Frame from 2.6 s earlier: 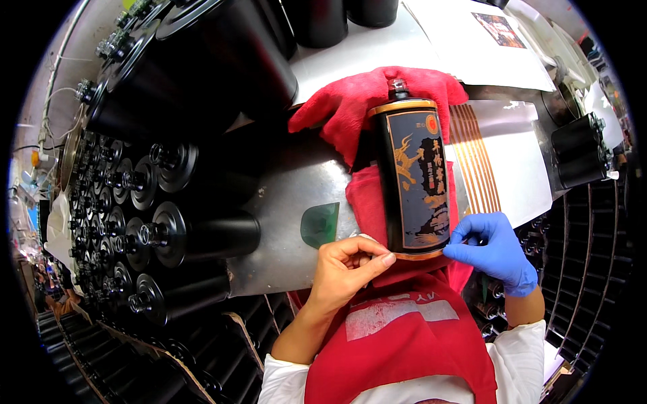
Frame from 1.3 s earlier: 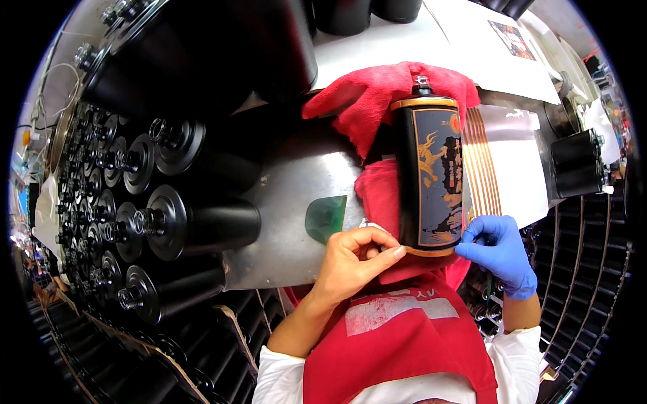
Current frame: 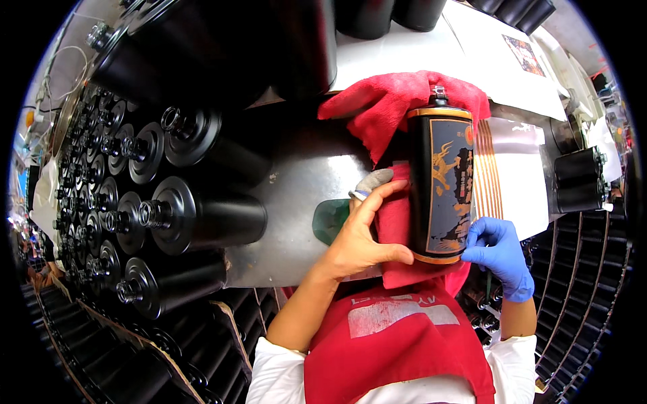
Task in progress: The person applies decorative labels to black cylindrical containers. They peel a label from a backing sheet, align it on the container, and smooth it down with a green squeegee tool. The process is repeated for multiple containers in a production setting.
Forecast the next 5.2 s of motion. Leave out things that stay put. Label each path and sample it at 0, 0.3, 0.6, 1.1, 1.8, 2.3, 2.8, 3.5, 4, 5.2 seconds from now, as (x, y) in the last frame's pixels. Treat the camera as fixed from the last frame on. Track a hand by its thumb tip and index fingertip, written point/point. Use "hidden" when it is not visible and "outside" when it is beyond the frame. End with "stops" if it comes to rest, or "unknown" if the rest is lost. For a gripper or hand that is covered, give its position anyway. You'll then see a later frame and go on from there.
black bottle with label and gold bands: (441, 184) (437, 182) (443, 183) (446, 182) (446, 168) (442, 182) (450, 182) (438, 183) (449, 181) (452, 184)
thin gold strip: (438, 260) (432, 259) (432, 259) (447, 261) (464, 245) (440, 263) (437, 262) (436, 265) (447, 260) (444, 259)
green squeegee: hidden hidden hidden hidden (504, 265) (504, 278) (500, 274) (492, 277) (486, 278) (489, 241)
left hand: (416, 262)/(403, 187) (409, 258)/(398, 186) (422, 275)/(395, 174) (428, 261)/(414, 185) (452, 256)/(475, 207) (430, 260)/(404, 203) (438, 271)/(426, 200) (425, 264)/(396, 193) (438, 258)/(395, 177) (451, 257)/(407, 171)
right hand: (459, 258)/(468, 246) (456, 254)/(465, 242) (457, 256)/(462, 248) (483, 257)/(480, 254) (474, 242)/(471, 244) (472, 260)/(466, 257) (467, 252)/(464, 251) (467, 249)/(465, 249) (456, 249)/(457, 251) (502, 226)/(493, 209)

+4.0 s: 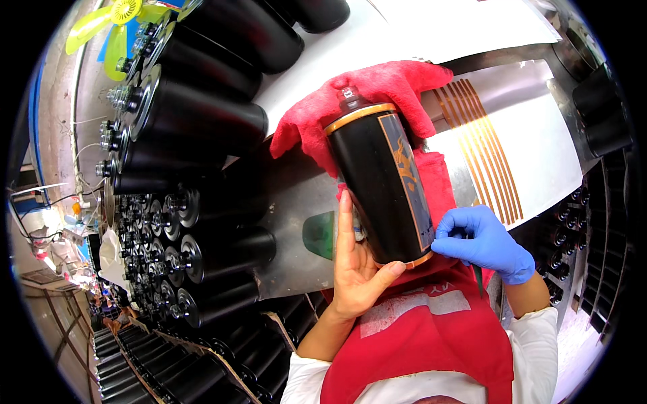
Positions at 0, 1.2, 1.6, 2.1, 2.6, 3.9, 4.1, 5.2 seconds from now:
black bottle with label and gold bands: (380, 186) (382, 187) (384, 188) (374, 190) (376, 187) (377, 187) (374, 185) (391, 206)
thin gold strip: (418, 262) (407, 263) (411, 263) (399, 266) (403, 265) (398, 263) (396, 266) (410, 283)
green squeegee: (477, 275) (485, 227) (480, 252) (449, 259) (451, 261) (456, 258) (433, 274) (457, 118)
left hand: (403, 262)/(338, 193) (423, 257)/(343, 186) (415, 253)/(353, 199) (390, 252)/(343, 207) (407, 258)/(344, 202) (406, 263)/(330, 209) (413, 252)/(367, 200) (389, 256)/(329, 211)
right hand: (434, 247)/(439, 247) (496, 207)/(487, 187) (484, 245)/(492, 225) (449, 253)/(457, 229) (448, 257)/(455, 232) (457, 254)/(466, 229) (432, 273)/(440, 245) (383, 111)/(396, 113)

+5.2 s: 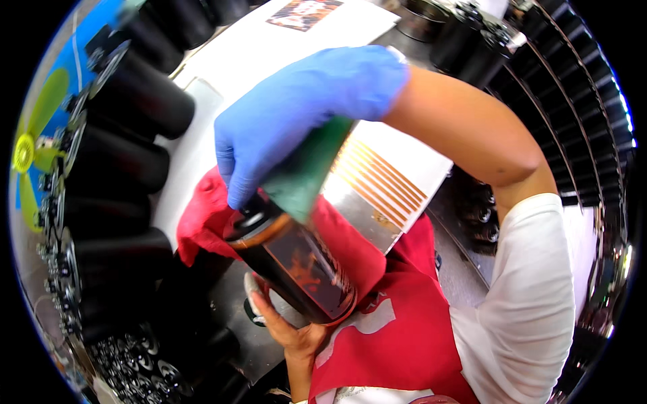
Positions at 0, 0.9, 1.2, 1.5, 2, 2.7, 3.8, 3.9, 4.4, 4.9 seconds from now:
black bottle with label and gold bands: (293, 265) (464, 203) hidden hidden hidden hidden hidden hidden hidden hidden
black bottle: hidden (439, 173) (439, 173) (436, 170) (460, 180) (296, 251) (286, 248) (284, 249) (274, 259) (273, 254)
ornate grey and gold label: (304, 12) (304, 12) (304, 12) (304, 12) (304, 12) (304, 12) (322, 80) (321, 82) (345, 191) (344, 353)
green squeegee: (306, 170) (465, 219) (463, 215) (470, 215) (491, 218) (387, 57) (386, 101) (382, 102) hidden hidden
left hand: (324, 297)/(251, 291) (307, 275)/(291, 247) (312, 265)/(300, 236) (325, 259)/(320, 230) (354, 263)/(356, 236) (321, 288)/(280, 237) (308, 268)/(256, 234) (305, 269)/(254, 232) (296, 283)/(214, 259) (326, 349)/(311, 345)
right hand: (240, 203)/(256, 192) (468, 202)/(468, 206) (470, 199)/(469, 203) (443, 172)/(446, 166) (480, 194)/(480, 188) (352, 20)/(344, 14) (366, 63)/(358, 70) (360, 63)/(355, 69) (389, 177)/(398, 161) (384, 333)/(392, 320)

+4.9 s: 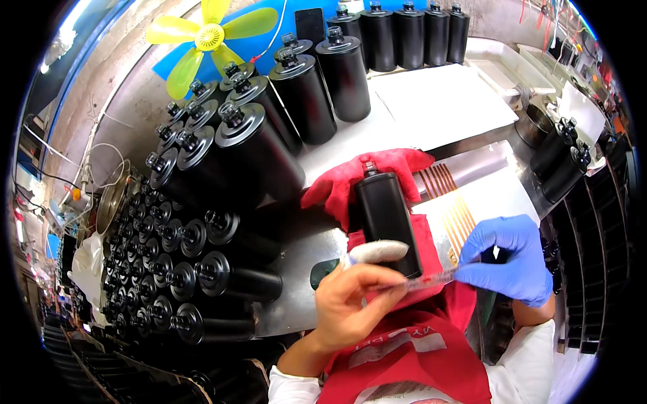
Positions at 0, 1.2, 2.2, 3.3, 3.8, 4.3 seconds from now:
ornate grey and gold label: (425, 282) (384, 229) (389, 233) (391, 224) (380, 225) (381, 224)
green squeegee: hidden (427, 220) (443, 291) (442, 260) (446, 273) (439, 270)
left hand: (401, 291)/(398, 276) (355, 205)/(354, 202) (369, 249)/(353, 217) (402, 250)/(383, 206) (420, 287)/(418, 262) (419, 290)/(419, 270)
right hand: (456, 275)/(466, 264) (399, 191)/(402, 193) (420, 263)/(414, 237) (431, 215)/(432, 186) (435, 235)/(433, 207) (425, 237)/(424, 201)

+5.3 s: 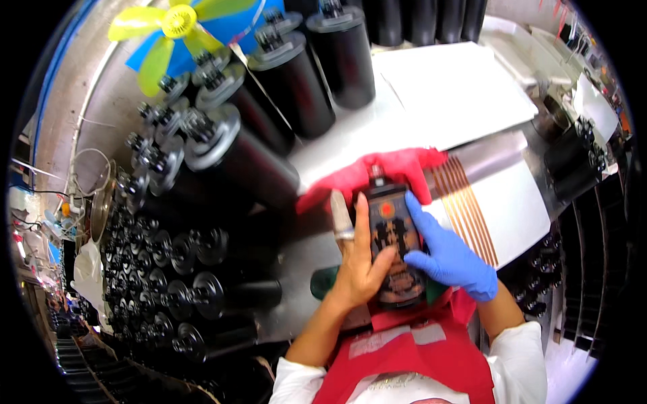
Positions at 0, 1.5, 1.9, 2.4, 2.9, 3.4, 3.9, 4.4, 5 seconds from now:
green squeegee: (435, 290) (437, 258) (437, 286) (447, 312) (448, 314) (429, 250) (423, 238) (450, 283) (449, 266)
left hand: (393, 245)/(357, 194) (382, 263)/(339, 211) (379, 271)/(361, 224) (414, 272)/(407, 223) (406, 276)/(405, 227) (400, 248)/(383, 201) (401, 240)/(382, 194) (375, 248)/(354, 207) (388, 252)/(366, 208)
right hand: (403, 258)/(411, 191) (431, 252)/(430, 234) (428, 280)/(418, 269) (418, 287)/(419, 290) (417, 292)/(419, 293) (402, 213)/(403, 192) (398, 199)/(400, 189) (418, 251)/(412, 224) (423, 226)/(409, 217)

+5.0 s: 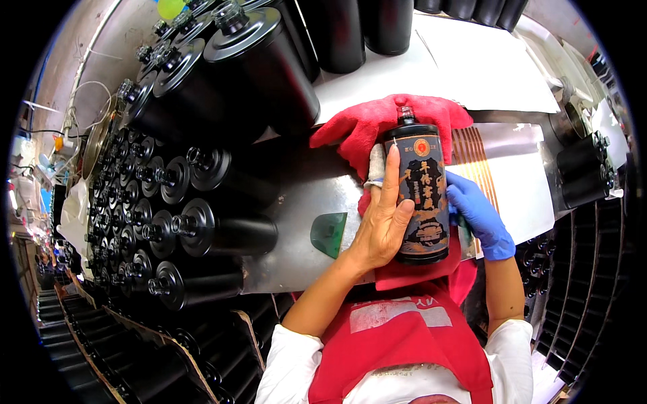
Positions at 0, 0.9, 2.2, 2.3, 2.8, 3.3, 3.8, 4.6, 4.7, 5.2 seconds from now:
green squeegee: (464, 232) (452, 239) (462, 195) (462, 193) (496, 201) (417, 218) (452, 173) (458, 201) (455, 202) (454, 206)
green squeegee: (328, 233) (328, 233) (328, 233) (328, 233) (325, 235) (323, 237) (383, 173) (377, 205) (373, 206) (385, 220)
left hand: (410, 201)/(391, 150) (401, 204)/(361, 153) (423, 200)/(378, 143) (426, 200)/(377, 141) (369, 214)/(340, 175) (330, 232)/(317, 218) (389, 157)/(375, 146) (376, 194)/(365, 183) (371, 196)/(360, 187) (386, 210)/(373, 195)
right hand: (445, 183)/(428, 175) (425, 208)/(415, 173) (436, 139)/(422, 173) (442, 140)/(423, 173) (494, 203)/(493, 170) (438, 229)/(425, 227) (453, 157)/(457, 135) (459, 187)/(461, 170) (457, 186)/(457, 172) (456, 196)/(466, 171)

